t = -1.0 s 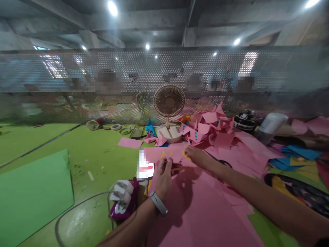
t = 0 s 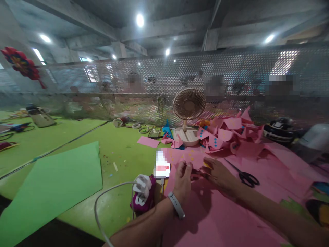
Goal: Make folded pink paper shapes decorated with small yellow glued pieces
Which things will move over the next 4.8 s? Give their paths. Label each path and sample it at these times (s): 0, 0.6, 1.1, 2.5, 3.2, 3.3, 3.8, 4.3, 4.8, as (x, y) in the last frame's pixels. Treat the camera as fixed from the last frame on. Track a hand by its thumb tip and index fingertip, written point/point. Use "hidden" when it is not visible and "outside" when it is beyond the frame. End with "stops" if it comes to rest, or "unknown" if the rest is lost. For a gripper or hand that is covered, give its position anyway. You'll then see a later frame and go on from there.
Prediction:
left hand: (193, 164)/(192, 167) (194, 164)/(194, 167) (194, 164)/(194, 167) (197, 163)/(194, 166) (205, 170)/(196, 170) (205, 170)/(197, 170) (202, 167)/(195, 168) (199, 164)/(193, 164) (204, 169)/(194, 168)

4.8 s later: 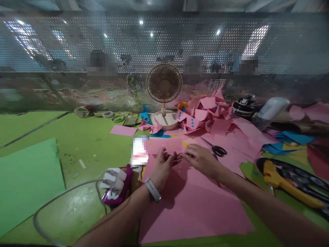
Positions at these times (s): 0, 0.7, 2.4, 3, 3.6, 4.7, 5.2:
yellow hot glue gun: (283, 181) (283, 181) (208, 156) (196, 157) (195, 158) hidden (289, 185)
right hand: (183, 155)/(184, 158) (186, 153)/(183, 154) (205, 166)/(203, 169) (195, 168)/(197, 169) (195, 169)/(197, 171) unknown

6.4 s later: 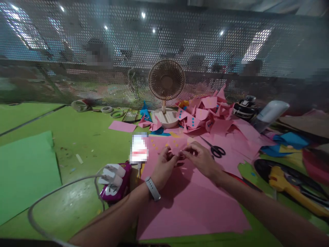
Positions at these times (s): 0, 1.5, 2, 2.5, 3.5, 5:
left hand: (183, 154)/(173, 154) (181, 153)/(175, 152) (183, 154)/(176, 152) (187, 157)/(178, 156) (184, 154)/(183, 156) (183, 154)/(182, 155)

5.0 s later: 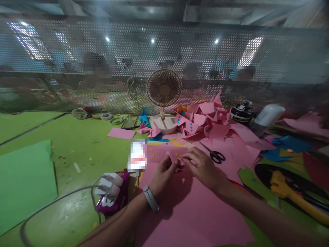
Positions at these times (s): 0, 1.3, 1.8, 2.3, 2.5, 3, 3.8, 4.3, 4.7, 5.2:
right hand: (185, 159)/(181, 159) (187, 155)/(184, 150) (187, 156)/(186, 149) (185, 158)/(185, 149) (185, 159)/(185, 149) (185, 159)/(185, 148) (185, 158)/(184, 149) (185, 156)/(185, 149) (186, 156)/(185, 149) (184, 158)/(182, 147)

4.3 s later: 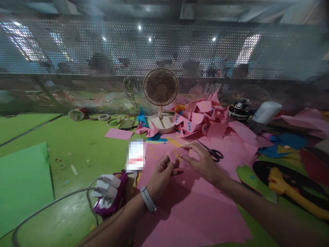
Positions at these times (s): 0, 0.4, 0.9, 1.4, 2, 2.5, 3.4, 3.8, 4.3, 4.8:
folded pink paper shape with yellow dots: (167, 152) (166, 152) (165, 153) (165, 153) (168, 155) (161, 153) (193, 108) (202, 103) (201, 110) (201, 110)
left hand: (179, 161)/(176, 165) (181, 162)/(180, 162) (181, 162)/(177, 164) (177, 159)/(175, 161) (182, 164)/(180, 165) (177, 160)/(176, 161) (178, 163)/(179, 160) (178, 163)/(180, 161) (181, 168)/(183, 164) (164, 152)/(166, 148)
right hand: (183, 156)/(182, 149) (183, 156)/(183, 149) (182, 158)/(180, 147) (183, 157)/(180, 150) (190, 146)/(189, 151) (183, 156)/(182, 157) (211, 110)/(209, 113) (217, 98)/(215, 99) (204, 119)/(200, 119) (200, 160)/(197, 161)

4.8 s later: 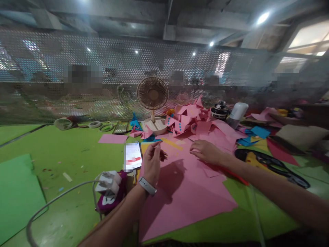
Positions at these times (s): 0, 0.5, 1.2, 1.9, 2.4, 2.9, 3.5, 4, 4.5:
large pink paper sheet: (182, 189) (182, 189) (182, 189) (182, 189) (182, 189) (181, 180) (177, 176) (180, 174) (180, 170)
left hand: (161, 145)/(162, 143) (158, 144)/(159, 140) (164, 147)/(165, 143) (156, 142)/(160, 143) (159, 143)/(164, 143) (182, 164)/(173, 148) (200, 202)/(188, 169) (199, 197)/(190, 171) (185, 180)/(187, 172)
right hand: (192, 152)/(189, 154) (200, 162)/(202, 165) (231, 165)/(231, 167) (225, 165)/(224, 165) (202, 207)/(186, 172) (172, 172)/(161, 164) (172, 158)/(166, 148) (195, 171)/(186, 158) (217, 167)/(202, 158)

